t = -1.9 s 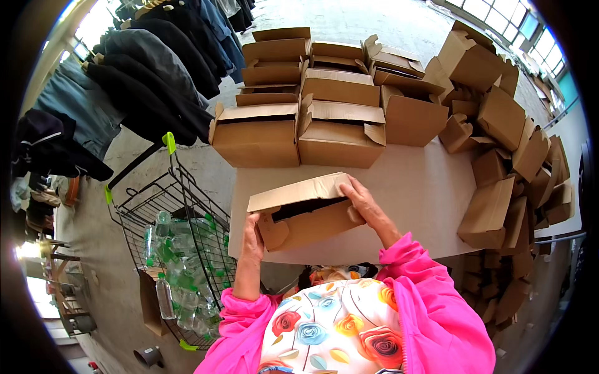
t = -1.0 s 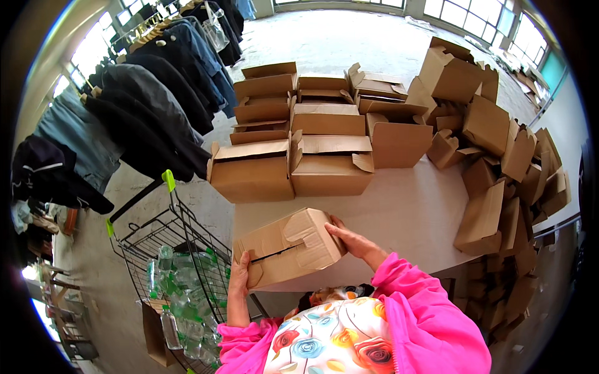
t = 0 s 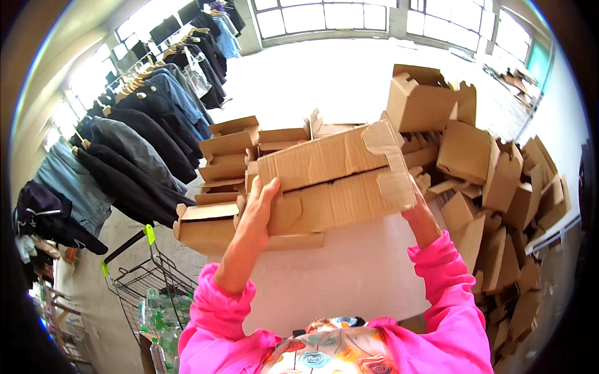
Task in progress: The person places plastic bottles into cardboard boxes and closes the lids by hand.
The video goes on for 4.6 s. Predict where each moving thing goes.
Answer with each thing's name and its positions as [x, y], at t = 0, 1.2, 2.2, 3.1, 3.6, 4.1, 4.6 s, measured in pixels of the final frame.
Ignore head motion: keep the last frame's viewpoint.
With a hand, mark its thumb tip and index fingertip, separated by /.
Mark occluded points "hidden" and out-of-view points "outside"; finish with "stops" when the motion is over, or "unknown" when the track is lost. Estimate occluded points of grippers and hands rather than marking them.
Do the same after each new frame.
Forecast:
brown cardboard box: [332, 180] [281, 138] [284, 131] stops
brown cardboard box: [467, 240] [467, 240] [466, 254] [252, 290] [239, 297] [266, 273] [264, 262]
left hand: [273, 183]/[272, 177] [250, 126]/[245, 120] [331, 293]/[339, 283] [282, 360]/[281, 340] [279, 344]/[284, 333] [186, 348]/[178, 345] [220, 364]/[212, 366]
right hand: [405, 163]/[381, 159] [333, 135]/[335, 133] [476, 281]/[478, 278] [288, 279]/[291, 277] [254, 301]/[257, 270] [275, 276]/[271, 259] [289, 273]/[295, 274]

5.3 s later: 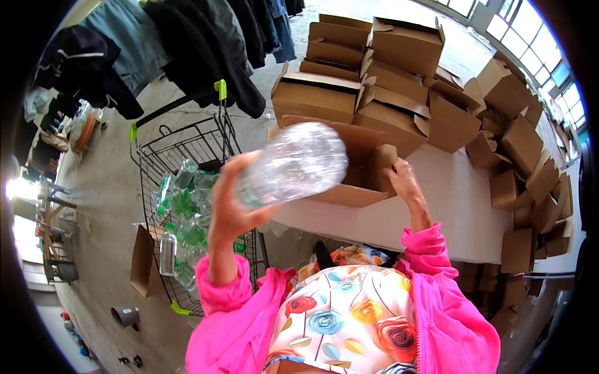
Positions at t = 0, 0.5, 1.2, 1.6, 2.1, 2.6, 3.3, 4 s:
brown cardboard box: [348, 166] [331, 178] [334, 175] [337, 174] [331, 173] [331, 175] [328, 181] [407, 177]
clear bottle with green cap: [290, 166] [313, 171] [335, 177] hidden hidden hidden hidden hidden
left hand: [275, 201]/[253, 155] [326, 182]/[327, 171] [309, 194]/[275, 160] [308, 182]/[288, 155] [315, 166]/[290, 139] [279, 147]/[280, 145] [295, 168]/[289, 164] [382, 158]/[368, 142]
right hand: [385, 169]/[384, 162] [391, 179]/[392, 175] [391, 173]/[391, 167] [390, 175]/[394, 169] [367, 189]/[373, 170] [372, 185]/[372, 175] [379, 181]/[365, 176] [460, 175]/[443, 170]

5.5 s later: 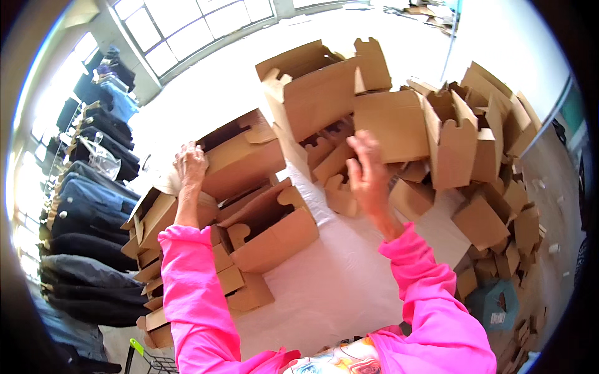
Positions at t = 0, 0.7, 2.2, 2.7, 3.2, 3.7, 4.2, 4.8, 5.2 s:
brown cardboard box: [239, 157] [242, 174] stops
brown cardboard box: [451, 140] [473, 147] [264, 361] [267, 357] [268, 353] [265, 353] [274, 366] [266, 357] [274, 347]
clear bottle with green cap: hidden hidden hidden hidden outside outside [241, 373] [260, 353] [271, 346]
left hand: [198, 150]/[193, 143] [231, 236]/[232, 218] outside outside outside outside [250, 368]/[230, 357] [254, 370]/[226, 364] [250, 369]/[232, 362]
right hand: [354, 159]/[353, 139] [454, 176]/[463, 173] outside/[283, 367] outside/[289, 367] [304, 371]/[291, 363] [306, 367]/[296, 362] outside/[272, 350] [283, 357]/[268, 337] [291, 342]/[277, 335]

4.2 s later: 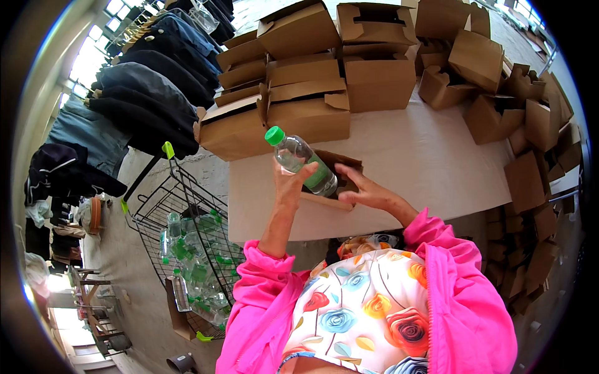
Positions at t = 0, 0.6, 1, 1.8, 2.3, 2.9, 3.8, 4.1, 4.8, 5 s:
brown cardboard box: [332, 182] [319, 182] [328, 181] [325, 186] [327, 183] [352, 185] [388, 110] [388, 113] [384, 117] [384, 117]
clear bottle with green cap: [303, 163] [313, 179] [321, 186] [326, 189] hidden hidden hidden hidden hidden hidden
left hand: [313, 164]/[296, 149] [300, 190]/[276, 169] [294, 190]/[280, 175] [304, 210]/[296, 187] [302, 171]/[290, 163] [322, 170]/[317, 164] [366, 113]/[355, 101] [369, 129]/[369, 110] [371, 166]/[379, 140] [368, 176]/[371, 148]
right hand: [339, 200]/[337, 168] [330, 198]/[327, 170] [340, 194]/[331, 180] [372, 181]/[357, 173] [370, 182]/[366, 172] [391, 174]/[377, 179] [432, 78]/[431, 77] [495, 57]/[508, 53] [484, 54]/[495, 47] [481, 50]/[492, 37]

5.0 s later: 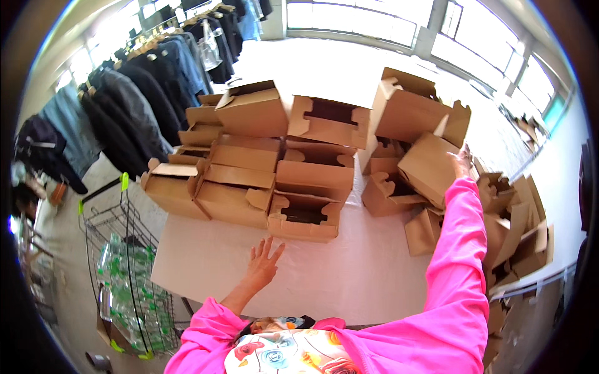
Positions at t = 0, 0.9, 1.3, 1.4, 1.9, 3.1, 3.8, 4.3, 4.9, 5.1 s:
brown cardboard box: [431, 168] [440, 163] [227, 228] [211, 244] [219, 264] [210, 264] [217, 268] [215, 273] stops
clear bottle with green cap: hidden hidden hidden hidden [139, 317] [134, 267] [212, 273] [216, 282] [216, 278] hidden
left hand: [275, 269]/[284, 246] [196, 287]/[194, 279] [137, 313]/[131, 307] [140, 322]/[133, 319] [147, 319]/[137, 327] [141, 307]/[135, 272] [211, 279]/[213, 258] [207, 291]/[209, 262] [202, 281]/[202, 267] [176, 265]/[169, 252]
right hand: [447, 154]/[466, 140] [462, 181]/[468, 172] [249, 254]/[248, 246] [227, 266]/[221, 260] [234, 288]/[222, 281] [227, 288]/[221, 283] [243, 289]/[238, 285] [240, 293]/[239, 290] [241, 285]/[237, 278] [241, 279]/[242, 265]

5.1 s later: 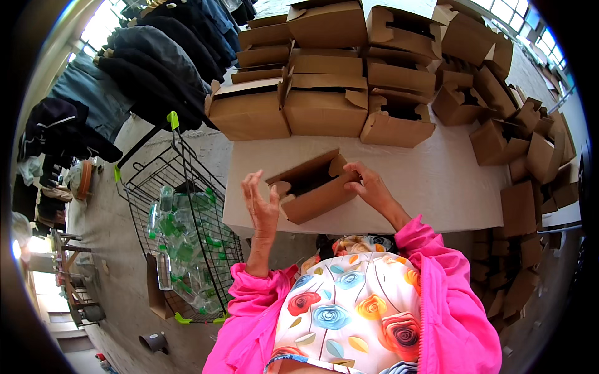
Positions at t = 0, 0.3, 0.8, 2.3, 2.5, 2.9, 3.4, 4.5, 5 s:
brown cardboard box: [313, 187] [315, 191] [315, 190] [324, 37] [322, 48] [317, 53] [326, 43] stops
brown cardboard box: [459, 103] [459, 103] [459, 103] [459, 103] [459, 103] [459, 103] [460, 105] [385, 161] [305, 165]
left hand: [271, 186]/[263, 171] [282, 191]/[281, 182] [288, 196]/[272, 191] [289, 26]/[278, 24] [296, 28]/[279, 32] [291, 40]/[270, 36] [317, 74]/[315, 60] [234, 231]/[230, 222] [217, 273]/[206, 271]
right hand: [348, 188]/[349, 171] [347, 182]/[352, 159] [356, 173]/[345, 176] [368, 29]/[359, 34] [363, 36]/[356, 41] [412, 68]/[405, 68] [456, 108]/[461, 109] [415, 190]/[422, 187] [326, 189]/[328, 185]

